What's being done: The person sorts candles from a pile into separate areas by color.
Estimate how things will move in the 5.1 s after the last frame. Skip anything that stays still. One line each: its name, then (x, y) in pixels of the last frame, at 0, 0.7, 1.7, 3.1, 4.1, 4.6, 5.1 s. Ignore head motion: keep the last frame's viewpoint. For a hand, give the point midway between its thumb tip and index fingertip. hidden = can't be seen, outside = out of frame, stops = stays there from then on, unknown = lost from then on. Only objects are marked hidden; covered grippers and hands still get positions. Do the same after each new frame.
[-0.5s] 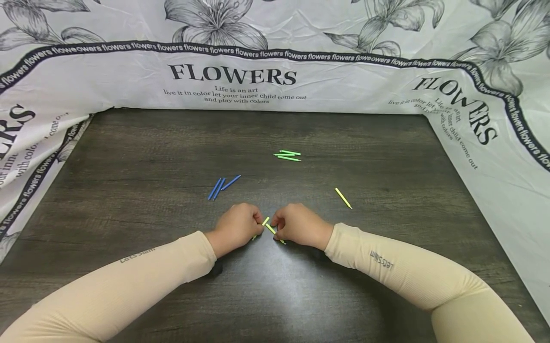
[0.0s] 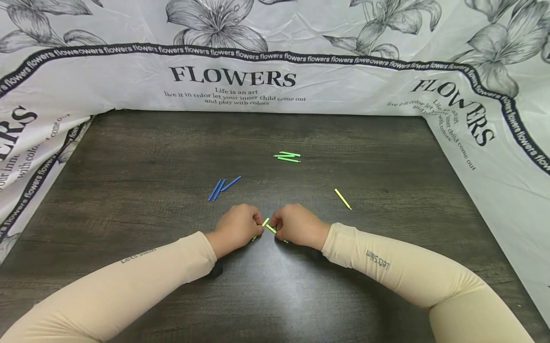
yellow candle: (277, 233) (277, 232) (290, 217) (336, 195) (344, 196) stops
right hand: (272, 233) (273, 233) (286, 217) (335, 193) (344, 193) stops

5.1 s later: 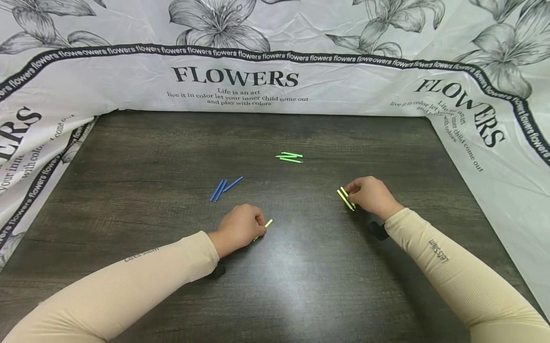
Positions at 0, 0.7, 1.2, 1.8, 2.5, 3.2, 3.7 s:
left hand: (261, 232) (261, 232) (261, 234) (263, 232) (261, 227) (246, 209) (242, 206)
right hand: (346, 196) (335, 187) (317, 193) (295, 209) (274, 223) (266, 229) (264, 229)

